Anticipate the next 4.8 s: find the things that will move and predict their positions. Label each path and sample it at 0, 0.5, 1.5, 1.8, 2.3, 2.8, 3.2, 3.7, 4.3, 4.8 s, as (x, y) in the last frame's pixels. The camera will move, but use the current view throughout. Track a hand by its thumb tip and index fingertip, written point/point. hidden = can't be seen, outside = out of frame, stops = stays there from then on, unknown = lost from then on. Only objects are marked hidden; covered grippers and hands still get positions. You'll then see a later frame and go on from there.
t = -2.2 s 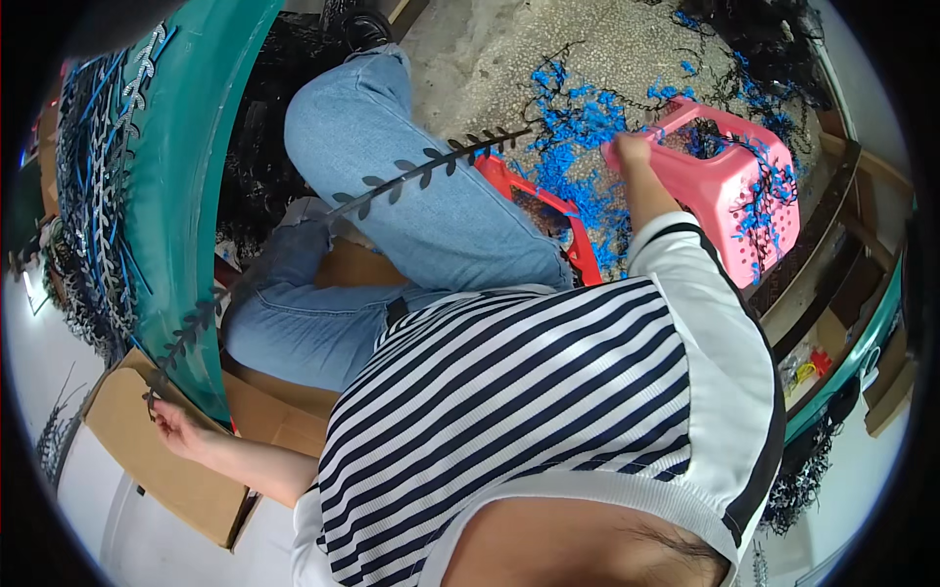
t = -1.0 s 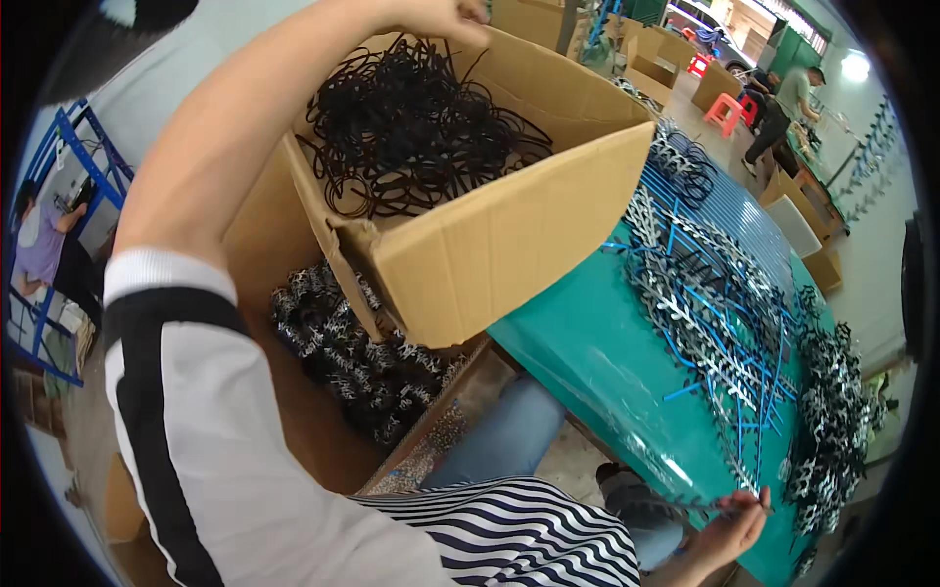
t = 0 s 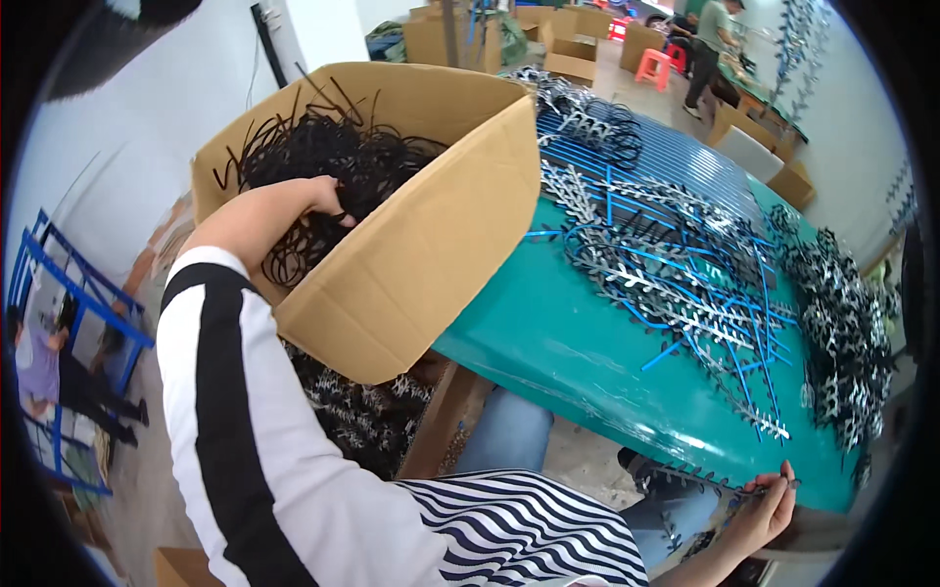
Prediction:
silver and black leaf trim strip: (702, 481) (732, 487) (733, 484) (736, 482) (743, 490) (738, 468) (714, 471) (715, 470) (710, 470) (723, 462)
cardboard box of black coiled strips: (382, 213) (382, 213) (382, 213) (382, 213) (382, 213) (382, 213) (382, 213) (382, 213) (382, 213) (432, 204)
tangled bunch of black coiled strips: (335, 173) (299, 173) (409, 34) (421, 42) (593, 138) (721, 264) (650, 287) (665, 298) (647, 290) (647, 290)
left hand: (347, 219)/(346, 187) (280, 59)/(280, 57) outside outside outside (649, 28)/(642, 24) (609, 220)/(630, 212) (625, 246)/(669, 221) (639, 191)/(655, 185) (536, 216)/(548, 155)
right hand: (785, 480)/(788, 461) (818, 481)/(825, 462) (814, 477)/(816, 461) (814, 473)/(815, 457) (812, 489)/(815, 472) (776, 425)/(768, 417) (755, 427)/(746, 420) (747, 433)/(739, 428) (730, 434)/(721, 430) (740, 430)/(732, 427)

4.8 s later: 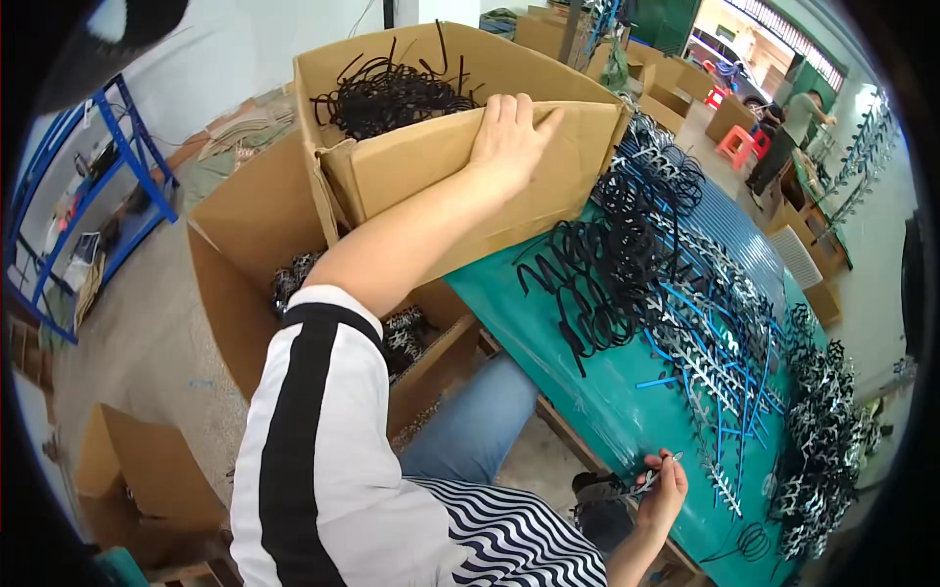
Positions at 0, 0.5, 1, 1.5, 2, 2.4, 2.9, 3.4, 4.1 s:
silver and black leaf trim strip: (640, 486) (625, 477) (638, 480) (628, 500) (668, 555) (654, 584) (634, 569) (652, 544) (665, 544)
cardboard box of black coiled strips: (455, 147) (426, 144) (449, 159) (453, 140) stops
black coiled strip: (750, 542) (750, 542) (750, 542) (750, 542) (761, 533) (749, 520) (779, 483) (752, 224) (710, 177)
left hand: (524, 157)/(549, 106) (497, 132)/(520, 77) (518, 146)/(517, 124) (707, 291)/(734, 276) (764, 526)/(778, 523) (761, 525)/(764, 524) (797, 448)/(797, 442) (741, 195)/(738, 186) (706, 179)/(705, 172)
right hand: (670, 458)/(663, 453) (669, 446)/(662, 439) (676, 451)/(668, 443) (665, 476)/(659, 461) (681, 573)/(688, 560) outside/(673, 579) (673, 576)/(677, 563) (697, 548)/(697, 536) (701, 545)/(699, 536)

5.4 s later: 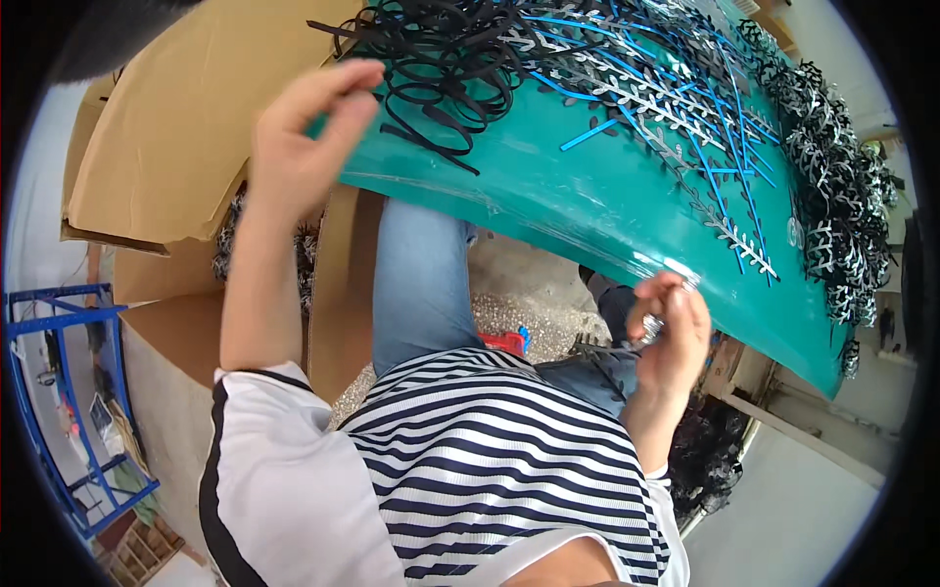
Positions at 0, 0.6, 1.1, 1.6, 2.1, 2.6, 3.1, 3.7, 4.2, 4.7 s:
silver and black leaf trim strip: (624, 348) (512, 248) (566, 284) (580, 314) (633, 352) (572, 299) (556, 241) (537, 225) (520, 223) (556, 235)
tangled bunch of black coiled strips: (441, 62) (441, 62) (428, 47) (414, 41) (442, 20) (413, 25) stops
black coiled strip: hidden hidden hidden hidden hidden hidden (517, 176) (368, 111) (266, 28) (255, 13)
left hand: (372, 109)/(371, 72) (426, 157)/(433, 130) (382, 100)/(380, 79) (456, 69)/(498, 41) (454, 3)/outside (466, 129)/(489, 93) (465, 146)/(472, 136) (357, 70)/(368, 68) (237, 33)/(263, 32) (256, 8)/(272, 9)
right hand: (678, 292)/(660, 279) (515, 168)/(497, 169) (603, 209)/(582, 204) (615, 256)/(596, 258) (696, 372)/(688, 369) (577, 249)/(569, 241) (540, 159)/(530, 160) (558, 133)/(545, 129) (507, 145)/(500, 145) (572, 146)/(563, 134)

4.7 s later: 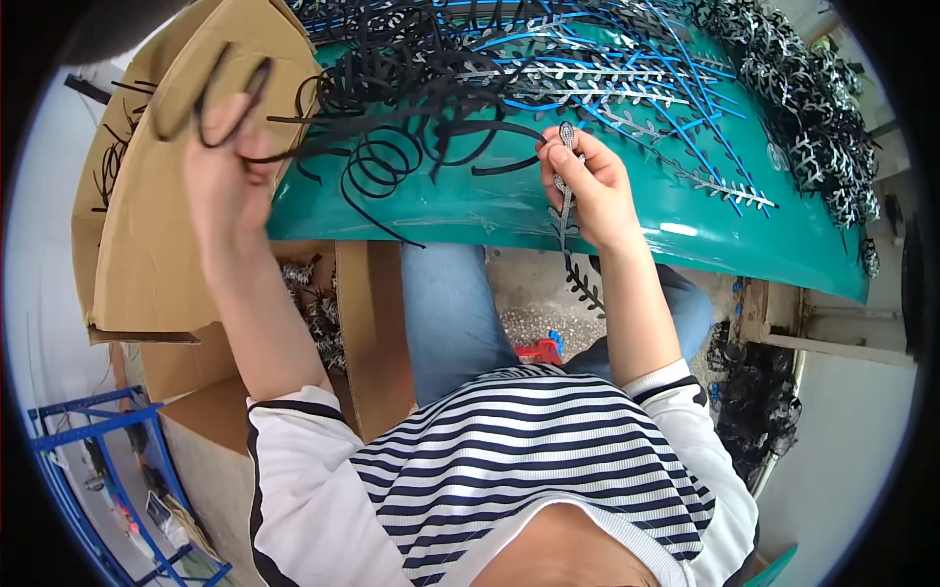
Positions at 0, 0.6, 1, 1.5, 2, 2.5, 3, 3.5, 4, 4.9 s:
silver and black leaf trim strip: (566, 235) (554, 227) (564, 222) (602, 247) (625, 314) (540, 357) (619, 412) (624, 415) (645, 393) (704, 290)
tangled bunch of black coiled strips: (389, 81) (389, 81) (385, 104) (376, 159) stops
black coiled strip: (228, 103) (309, 225) (370, 302) (370, 302) (429, 234) (356, 288) (562, 299) (588, 314) (636, 300) outside
right hand: (556, 152)/(545, 143) (552, 141)/(537, 137) (556, 133)/(542, 135) (618, 144)/(598, 141) (687, 213)/(652, 205) (521, 332)/(514, 337) (639, 379)/(617, 368) (635, 406)/(627, 385) (704, 353)/(689, 336) (756, 257)/(742, 244)

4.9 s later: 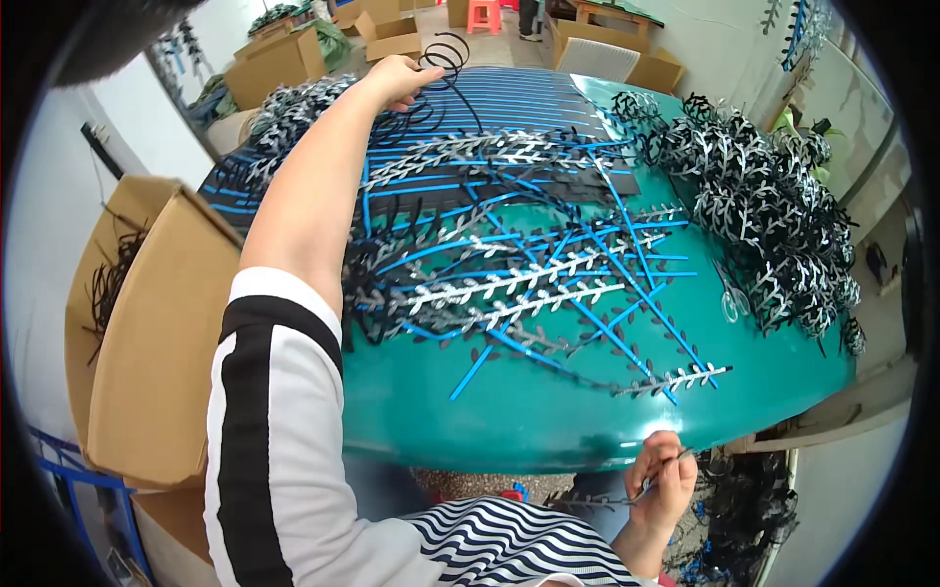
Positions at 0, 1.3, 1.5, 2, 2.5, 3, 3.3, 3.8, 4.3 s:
silver and black leaf trim strip: (609, 502) (492, 542) (512, 537) (384, 466) (387, 433) (402, 458) (448, 453) (462, 505) (500, 549)
tangled bunch of black coiled strips: (364, 286) (364, 286) (364, 286) (302, 318) (297, 327) (267, 361) (255, 314) (244, 372) (244, 372)
black coiled strip: (444, 62) hidden hidden (449, 103) stops
black coiled strip: hidden hidden hidden (293, 371) (307, 376) (329, 401) (380, 410) (373, 415) (328, 451)
black coiled strip: hidden hidden hidden (304, 378) (319, 374) (339, 394) (393, 393) (406, 414) (377, 484)
left hand: (444, 71)/(419, 77) (348, 373)/(338, 350) (359, 356)/(328, 339) (305, 388)/(282, 362) (275, 393)/(262, 378) (285, 408)/(272, 387) (286, 363)/(276, 326) (275, 370)/(259, 332) (319, 475)/(334, 419)
right hand: (675, 461)/(661, 449) (478, 479)/(455, 474) (478, 475)/(464, 459) (339, 397)/(334, 389) (366, 375)/(365, 371) (380, 393)/(376, 389) (439, 397)/(435, 390) (471, 431)/(457, 414) (526, 486)/(504, 470)

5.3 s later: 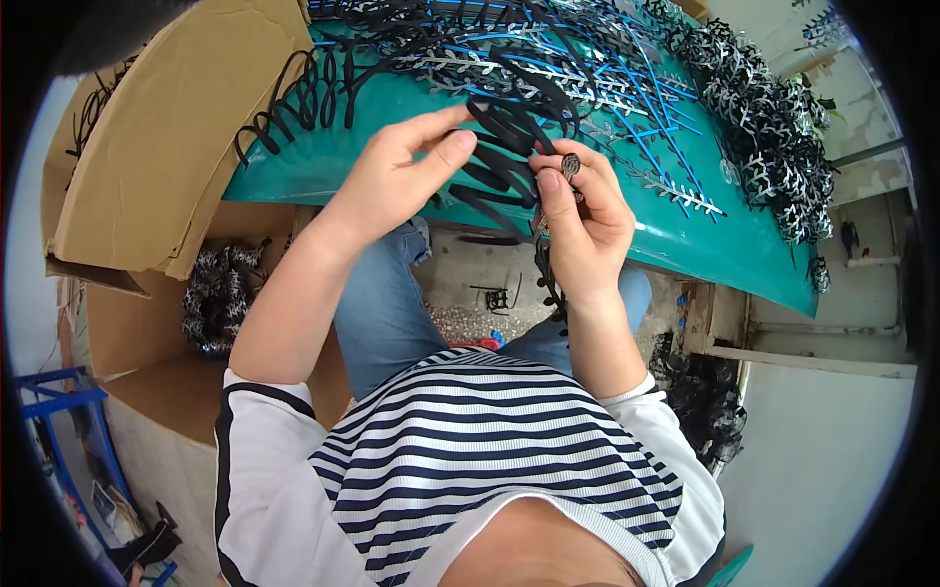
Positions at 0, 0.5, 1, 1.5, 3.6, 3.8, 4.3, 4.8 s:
silver and black leaf trim strip: (543, 249) (633, 285) (703, 344) (680, 313) (701, 251) (693, 213) (693, 185) (706, 226)
black coiled strip: (496, 173) (450, 146) (388, 23) (534, 9) outside outside outside outside
black coiled strip: (526, 120) (639, 199) (756, 255) (710, 212) (711, 186) (695, 146) (697, 105) (692, 92)
left hand: (463, 140)/(464, 107) (434, 137)/(431, 109) outside/(375, 0) (484, 7)/(496, 11) outside outside (670, 62)/(678, 59) (645, 61)/(662, 55)
right hand: (551, 175)/(543, 163) (659, 181)/(637, 173) (781, 295)/(778, 275) (746, 245)/(738, 231) (753, 211)/(736, 204) (738, 173)/(715, 164) (712, 154)/(707, 141) (715, 183)/(716, 165)

